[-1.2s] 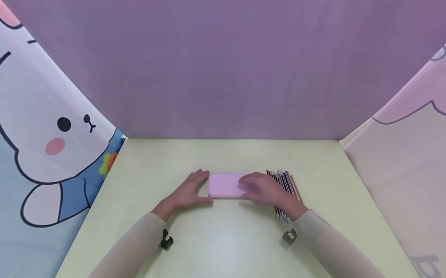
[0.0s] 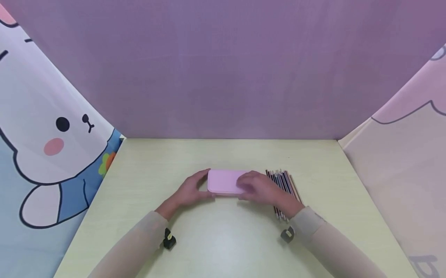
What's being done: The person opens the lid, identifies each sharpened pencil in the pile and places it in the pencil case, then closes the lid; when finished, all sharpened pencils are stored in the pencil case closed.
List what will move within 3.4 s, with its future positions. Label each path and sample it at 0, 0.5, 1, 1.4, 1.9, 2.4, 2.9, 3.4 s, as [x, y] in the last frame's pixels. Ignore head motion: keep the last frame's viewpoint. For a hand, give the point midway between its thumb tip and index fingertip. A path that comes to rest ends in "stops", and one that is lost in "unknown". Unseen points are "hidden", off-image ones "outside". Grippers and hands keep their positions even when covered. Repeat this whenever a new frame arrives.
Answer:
right hand: [236, 192] [237, 191] [237, 187] [236, 186] [235, 186] [234, 183] [236, 184] [249, 182]

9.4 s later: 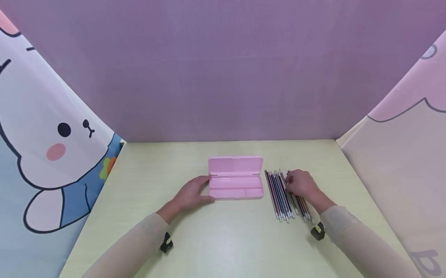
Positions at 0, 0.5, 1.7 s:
dark green pencil: [289, 192] [289, 188] [275, 164]
right hand: [286, 186] [285, 182] [272, 162]

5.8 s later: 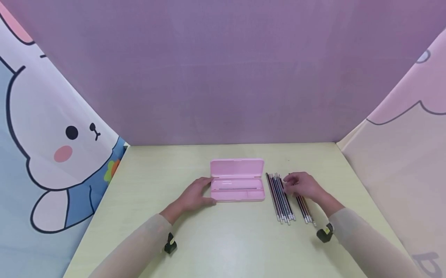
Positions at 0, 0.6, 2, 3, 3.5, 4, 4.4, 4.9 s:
dark blue pencil: [286, 198] [286, 197] [287, 181] [245, 175] [240, 179] [239, 185] stops
right hand: [283, 186] [284, 188] [281, 173] [240, 173] [234, 179] [233, 185] [236, 183] [263, 176]

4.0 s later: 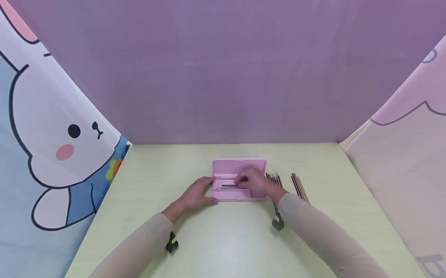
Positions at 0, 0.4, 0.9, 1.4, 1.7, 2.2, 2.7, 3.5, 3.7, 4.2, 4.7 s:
reddish pink pencil: hidden hidden hidden [286, 196] [286, 196] [288, 196] [288, 190] [261, 172] [252, 173] [242, 178] [240, 185]
right hand: [235, 186] [238, 183] [265, 176] [283, 185] [284, 189] [285, 189] [284, 184] [259, 172] [249, 173] [239, 178] [235, 185]

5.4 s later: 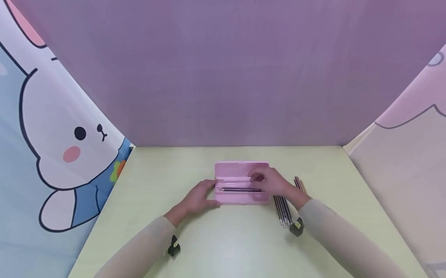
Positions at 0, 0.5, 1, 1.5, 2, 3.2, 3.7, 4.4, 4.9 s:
light blue pencil: hidden [287, 200] [287, 200] [289, 199] [290, 197] [271, 180] [251, 180] [244, 183] [242, 190]
right hand: [249, 181] [282, 185] [286, 193] [286, 192] [287, 192] [268, 178] [249, 180] [240, 183] [240, 188]

